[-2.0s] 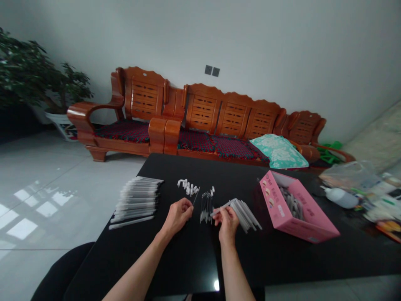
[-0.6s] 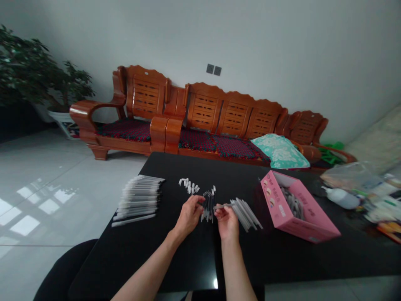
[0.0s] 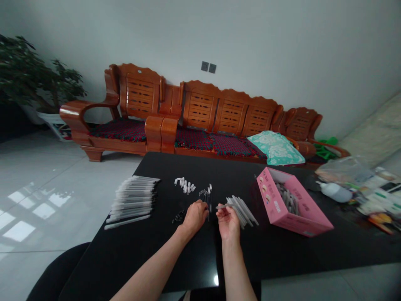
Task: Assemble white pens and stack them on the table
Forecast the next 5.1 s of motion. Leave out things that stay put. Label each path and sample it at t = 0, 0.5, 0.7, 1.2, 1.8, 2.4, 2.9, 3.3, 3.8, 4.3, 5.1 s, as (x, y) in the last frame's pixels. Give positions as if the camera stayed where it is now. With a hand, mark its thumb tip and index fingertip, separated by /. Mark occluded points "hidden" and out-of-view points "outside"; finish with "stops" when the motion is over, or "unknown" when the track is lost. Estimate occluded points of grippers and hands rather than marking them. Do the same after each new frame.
translucent white pen barrel: (226, 206) (207, 201) (206, 200) (205, 200) stops
left hand: (206, 210)/(208, 210) (188, 204)/(189, 204) (187, 204)/(187, 203) (188, 204)/(188, 204) (188, 204)/(187, 205) (188, 205)/(187, 205) (186, 203)/(187, 200) (187, 204)/(187, 196) stops
right hand: (226, 207)/(226, 205) (205, 202)/(205, 200) (203, 202)/(204, 200) (202, 201)/(204, 200) stops

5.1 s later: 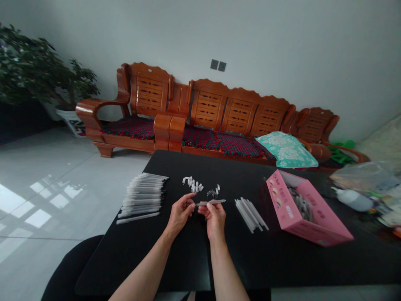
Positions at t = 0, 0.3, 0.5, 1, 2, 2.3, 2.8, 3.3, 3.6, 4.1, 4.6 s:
translucent white pen barrel: (211, 202) (211, 202) (211, 202) (211, 202) (210, 204) (208, 204) (205, 205) (204, 205) (200, 205) (193, 208) (194, 209)
left hand: (196, 204)/(196, 195) (196, 204)/(196, 195) (197, 206)/(196, 195) (196, 205)/(196, 196) (195, 191)/(197, 187) (191, 196)/(196, 192) (187, 200)/(194, 195) (187, 201)/(192, 196) (187, 194)/(189, 189) (186, 194)/(187, 191) (188, 195)/(189, 193)
right hand: (208, 203)/(211, 202) (209, 203)/(211, 202) (209, 203)/(210, 202) (209, 203)/(211, 202) (210, 206)/(209, 204) (207, 207)/(206, 204) (204, 208)/(203, 206) (204, 209)/(202, 205) (201, 210)/(199, 205) (196, 213)/(191, 208) (196, 211)/(192, 209)

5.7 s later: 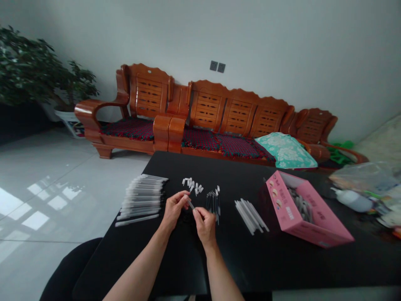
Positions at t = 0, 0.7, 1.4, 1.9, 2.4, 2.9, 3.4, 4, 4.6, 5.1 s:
translucent white pen barrel: (194, 210) (127, 200) hidden hidden hidden hidden hidden hidden hidden hidden
bunch of white pen barrels: (251, 216) (251, 216) (251, 216) (251, 215) (249, 214) (242, 215) (232, 214) (236, 215) stops
translucent white pen barrel: hidden hidden hidden hidden hidden hidden hidden (224, 217) (213, 203) (212, 205)
left hand: (189, 197)/(191, 194) (126, 192)/(124, 191) (125, 196)/(123, 197) (165, 199)/(166, 193) (171, 206)/(174, 202) (171, 206)/(174, 203) (171, 207)/(174, 203) (171, 206)/(174, 203) (190, 210)/(195, 209) (189, 206)/(191, 205)
right hand: (196, 210)/(192, 215) (200, 210)/(199, 211) (203, 210)/(200, 212) (248, 220)/(248, 219) (244, 217)/(249, 216) (250, 214)/(253, 221) (238, 214)/(240, 220) (224, 223)/(225, 224) (212, 203)/(213, 202) (210, 203)/(210, 204)

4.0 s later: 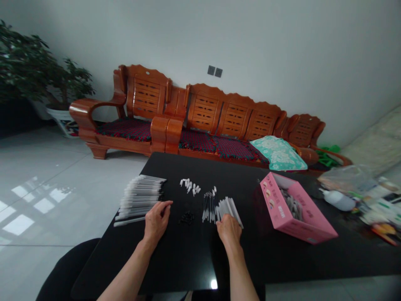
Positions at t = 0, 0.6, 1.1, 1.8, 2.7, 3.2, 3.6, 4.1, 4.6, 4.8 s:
translucent white pen barrel: (220, 216) (210, 202) (209, 204) (218, 205) (219, 203) (216, 202) (217, 202) (215, 202) (210, 203) (207, 203)
left hand: (169, 206)/(173, 203) (188, 210)/(192, 208) (187, 206)/(188, 204) (183, 207)/(187, 204) (191, 204)/(191, 205) (183, 210)/(185, 213) (183, 207)/(184, 210) (184, 206)/(185, 209) (186, 208)/(189, 208) (190, 207)/(195, 203)
right hand: (220, 222)/(221, 222) (209, 202)/(210, 202) (207, 203)/(207, 203) (217, 204)/(218, 203) (220, 202)/(220, 203) (217, 202)/(217, 201) (219, 201)/(219, 201) (216, 202)/(217, 201) (210, 202)/(210, 202) (204, 203)/(205, 203)

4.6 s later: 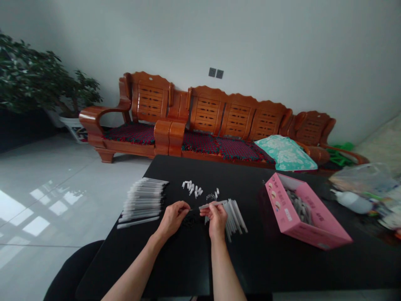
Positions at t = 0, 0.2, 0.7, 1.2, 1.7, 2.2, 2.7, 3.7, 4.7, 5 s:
left hand: (187, 210)/(190, 211) (191, 209)/(196, 206) (181, 204)/(185, 204) (188, 206)/(189, 205) (191, 206)/(192, 205) (192, 207)/(192, 206) (192, 207)/(192, 206) (192, 207)/(190, 199) stops

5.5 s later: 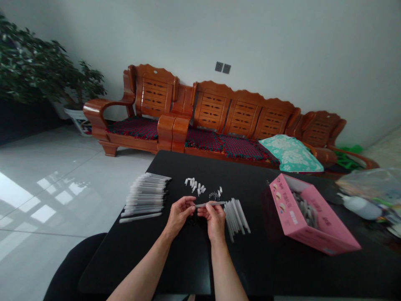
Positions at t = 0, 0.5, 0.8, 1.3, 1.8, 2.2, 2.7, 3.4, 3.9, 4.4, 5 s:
translucent white pen barrel: (211, 204) (212, 203) (212, 203) (211, 204) (211, 204) (210, 204) (210, 204) (233, 209) (233, 209) (226, 208) (196, 205)
left hand: (197, 207)/(196, 199) (188, 200)/(192, 198) (189, 200)/(192, 198) (196, 205)/(195, 211) (195, 205)/(195, 209) (195, 205)/(195, 209) (197, 207)/(196, 209) (215, 218)/(211, 215) (204, 200)/(205, 195) (197, 200)/(201, 197) (185, 191)/(186, 187)
right hand: (208, 204)/(208, 203) (211, 203)/(212, 203) (211, 203)/(212, 203) (209, 204)/(210, 203) (209, 204)/(210, 204) (209, 204)/(210, 203) (209, 204)/(210, 204) (230, 207)/(231, 207) (229, 207)/(231, 207) (224, 206)/(226, 205) (197, 211)/(195, 207)

